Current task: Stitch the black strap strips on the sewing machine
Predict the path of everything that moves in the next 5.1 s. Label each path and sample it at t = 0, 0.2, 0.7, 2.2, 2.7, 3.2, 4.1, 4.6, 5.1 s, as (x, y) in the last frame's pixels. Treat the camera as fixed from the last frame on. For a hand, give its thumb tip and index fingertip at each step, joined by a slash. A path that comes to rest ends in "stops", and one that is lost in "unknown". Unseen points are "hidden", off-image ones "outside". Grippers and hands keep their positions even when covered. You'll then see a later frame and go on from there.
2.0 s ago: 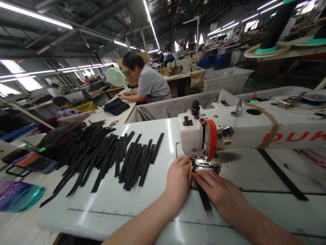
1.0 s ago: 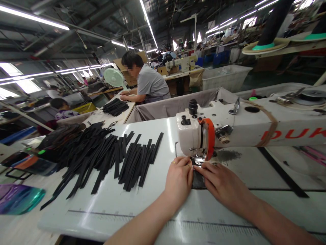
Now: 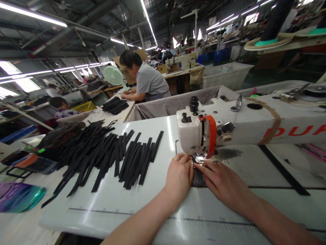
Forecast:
black strap strip: hidden hidden (164, 141) (199, 201) (200, 200) (199, 200) (201, 193) (197, 177) (194, 163)
left hand: (193, 164)/(196, 169) (193, 163)/(195, 167) (179, 154)/(180, 152) (190, 176)/(195, 166) (194, 173)/(198, 169) (194, 172)/(199, 174) (194, 172)/(199, 170) (193, 169)/(198, 170) (194, 170)/(197, 167)
right hand: (206, 174)/(196, 166) (205, 175)/(196, 166) (207, 175)/(197, 167) (208, 205)/(194, 189) (209, 200)/(193, 185) (208, 200)/(194, 186) (209, 196)/(195, 185) (210, 190)/(198, 185) (207, 183)/(195, 173)

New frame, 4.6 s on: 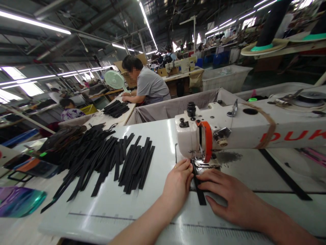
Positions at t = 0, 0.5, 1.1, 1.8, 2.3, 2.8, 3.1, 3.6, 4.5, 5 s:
black strap strip: (197, 181) (194, 167) (192, 166) (194, 167) (196, 172) (197, 191) (196, 193) (197, 196) (151, 159) (148, 166)
black strap strip: (285, 175) (285, 175) (285, 175) (285, 175) (285, 175) (285, 175) (285, 175) (285, 175) (285, 175) (271, 165)
left hand: (193, 173)/(198, 174) (193, 174)/(197, 170) (194, 172)/(197, 174) (191, 177)/(198, 178) (185, 145)/(185, 146) (192, 184)/(195, 175) (194, 195)/(193, 179) (196, 205)/(197, 189) (151, 158)/(153, 153) (164, 165)/(172, 161)
right hand: (210, 194)/(198, 190) (207, 187)/(195, 177) (206, 184)/(194, 174) (206, 185)/(195, 175) (206, 183)/(195, 175) (204, 204)/(199, 218) (203, 214)/(205, 216) (214, 234)/(202, 210) (200, 191)/(209, 211) (270, 161)/(271, 167)

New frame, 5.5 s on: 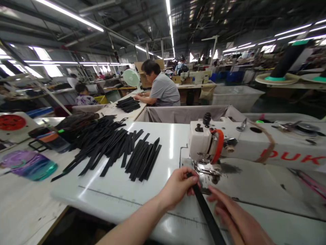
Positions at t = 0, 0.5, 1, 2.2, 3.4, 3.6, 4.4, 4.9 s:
black strap strip: (206, 211) (197, 185) (197, 183) (206, 170) hidden hidden hidden (187, 149)
left hand: (203, 179)/(200, 179) (191, 172)/(195, 170) (194, 174)/(199, 171) (194, 171)/(199, 171) (195, 172)/(198, 174) (195, 172)/(199, 174) (195, 171)/(199, 175) (185, 157)/(189, 157)
right hand: (219, 211)/(199, 196) (208, 190)/(194, 178) (207, 192)/(194, 181) (207, 190)/(199, 189) (204, 180)/(197, 171) stops

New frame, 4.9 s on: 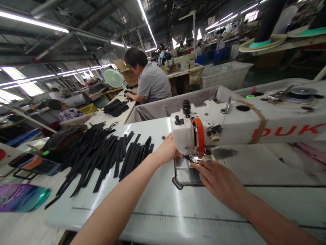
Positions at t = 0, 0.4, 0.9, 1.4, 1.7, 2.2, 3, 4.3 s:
black strap strip: (174, 146) (196, 203) (198, 197) (198, 196) (198, 195) (194, 180) (190, 164) (187, 161)
left hand: (180, 152)/(183, 150) (188, 172)/(189, 161) (190, 167)/(194, 167) (190, 166)/(195, 170) (190, 165)/(193, 171) (190, 163)/(192, 169) (190, 173)/(193, 174) (181, 149)/(184, 149)
right hand: (202, 172)/(194, 165) (200, 185)/(187, 179) (207, 186)/(191, 177) (205, 183)/(190, 176) (205, 182)/(190, 175) (203, 181)/(194, 180) (204, 177)/(193, 172) (203, 174)/(193, 167)

